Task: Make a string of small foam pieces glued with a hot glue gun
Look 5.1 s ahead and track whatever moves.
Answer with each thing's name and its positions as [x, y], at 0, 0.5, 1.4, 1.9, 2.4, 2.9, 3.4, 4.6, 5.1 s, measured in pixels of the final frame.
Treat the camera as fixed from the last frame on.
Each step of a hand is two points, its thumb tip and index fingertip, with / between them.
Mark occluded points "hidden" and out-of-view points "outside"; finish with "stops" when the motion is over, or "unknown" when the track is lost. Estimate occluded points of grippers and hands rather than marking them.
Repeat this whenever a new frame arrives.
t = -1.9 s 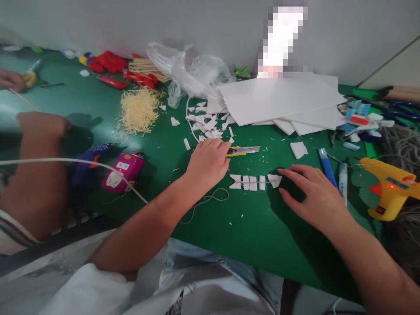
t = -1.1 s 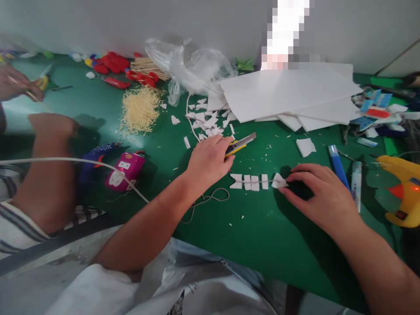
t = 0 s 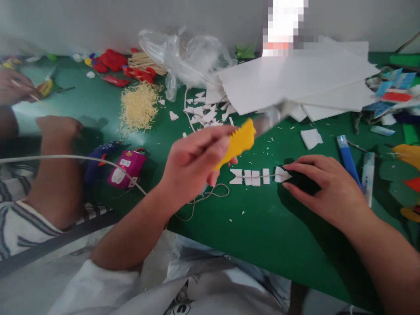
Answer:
yellow utility knife: [239, 143] [262, 175] [264, 183] [280, 183] [290, 184] [291, 184] [287, 185] [278, 187] [276, 184]
left hand: [229, 142]/[238, 132] [255, 180]/[275, 171] [263, 186]/[272, 181] [269, 189]/[281, 190] [281, 195]/[287, 193] [281, 194]/[286, 193] [277, 194]/[283, 194] [265, 194]/[274, 190] [265, 190]/[275, 188]

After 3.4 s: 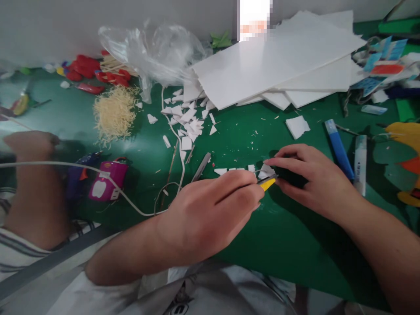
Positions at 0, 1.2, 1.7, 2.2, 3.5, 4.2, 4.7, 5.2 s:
yellow utility knife: [264, 185] [253, 189] [252, 185] [252, 186] [251, 194] [247, 192] [249, 190] [250, 190]
left hand: [253, 196]/[261, 195] [240, 199]/[248, 193] [240, 194]/[250, 190] [239, 195]/[249, 192] stops
right hand: [278, 174]/[264, 165] [273, 178]/[265, 162] [270, 177]/[267, 168] [270, 176]/[267, 167] [270, 177]/[272, 170] [274, 179]/[266, 170] [270, 177]/[271, 172] [270, 177]/[271, 173]

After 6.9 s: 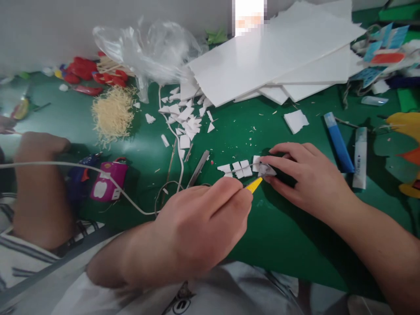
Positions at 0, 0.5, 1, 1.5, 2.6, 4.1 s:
yellow utility knife: [252, 187] [252, 184] [257, 185] [254, 186] [233, 177] [246, 181]
string of foam pieces: [247, 168] [247, 167] [247, 167] [247, 167] [247, 161] [256, 162]
left hand: [245, 199]/[244, 200] [244, 199]/[244, 193] [247, 202]/[251, 194] [247, 203]/[251, 193] [227, 179]/[238, 175] [247, 181]/[256, 184]
right hand: [269, 172]/[260, 161] [269, 172]/[264, 165] [268, 171]/[263, 165] [269, 171]/[263, 166] [280, 157]/[271, 159] [281, 171]/[272, 161]

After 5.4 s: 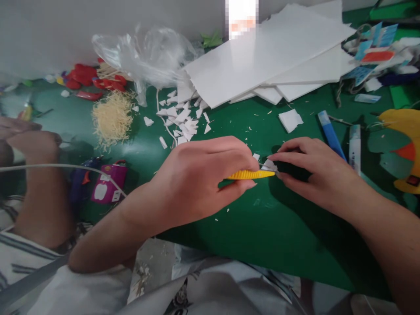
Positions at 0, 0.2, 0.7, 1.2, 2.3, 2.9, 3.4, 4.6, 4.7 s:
yellow utility knife: [247, 175] [247, 174] [255, 179] hidden [223, 174] [227, 168] [231, 174] stops
string of foam pieces: [256, 158] [256, 158] [257, 159] hidden [244, 161] [253, 170] stops
left hand: [249, 175]/[259, 179] [249, 175]/[258, 177] [253, 178]/[259, 182] [259, 177]/[255, 187] [225, 176]/[227, 174] [218, 169]/[223, 164] [224, 176]/[235, 168] [232, 183]/[236, 172] [232, 183]/[236, 171]
right hand: [281, 169]/[266, 161] [279, 168]/[266, 161] [279, 169]/[266, 161] [281, 169]/[266, 162] [275, 172]/[270, 165] [282, 165]/[279, 164] [279, 161]/[281, 163] stops

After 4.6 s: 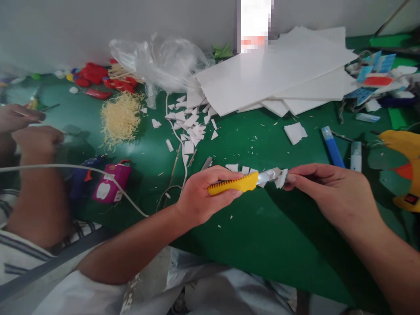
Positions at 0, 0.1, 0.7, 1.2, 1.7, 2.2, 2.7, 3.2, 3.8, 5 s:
yellow utility knife: [240, 184] [240, 184] [240, 185] [240, 182] [236, 176] [243, 185] [244, 185] [242, 183] [242, 185] [243, 188]
string of foam pieces: [260, 181] [260, 181] [255, 172] [260, 181] [256, 180] [261, 183] [261, 183] [261, 182] [261, 182] [260, 175]
left hand: [239, 191]/[243, 180] [239, 191]/[243, 179] [239, 191]/[244, 181] [238, 189]/[242, 178] [232, 182]/[236, 172] [238, 193]/[247, 183] [239, 192]/[248, 183] [238, 190]/[246, 181] [238, 192]/[246, 182] [242, 194]/[248, 185]
right hand: [282, 171]/[285, 178] [282, 172]/[285, 177] [281, 175]/[284, 175] [279, 184]/[276, 162] [276, 182]/[274, 170] [280, 177]/[275, 169] [280, 175]/[277, 166] [282, 181]/[273, 165] [280, 176]/[276, 168] [277, 180]/[276, 175]

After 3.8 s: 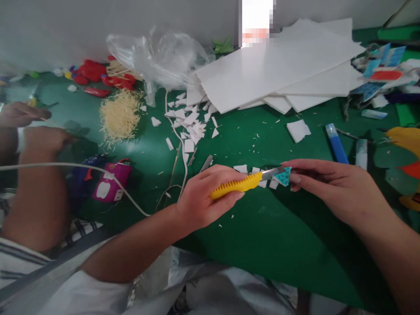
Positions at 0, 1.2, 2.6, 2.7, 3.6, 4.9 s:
yellow utility knife: [243, 184] [244, 187] [243, 187] [243, 187] [257, 186] [243, 184]
left hand: [239, 191]/[248, 181] [243, 193]/[249, 184] [238, 192]/[249, 184] [238, 193]/[250, 184] [244, 198]/[255, 192] [234, 194]/[249, 182]
right hand: [283, 175]/[278, 166] [280, 179]/[278, 174] [289, 174]/[284, 167] [288, 175]/[282, 168] [284, 175]/[280, 169] [290, 169]/[288, 163]

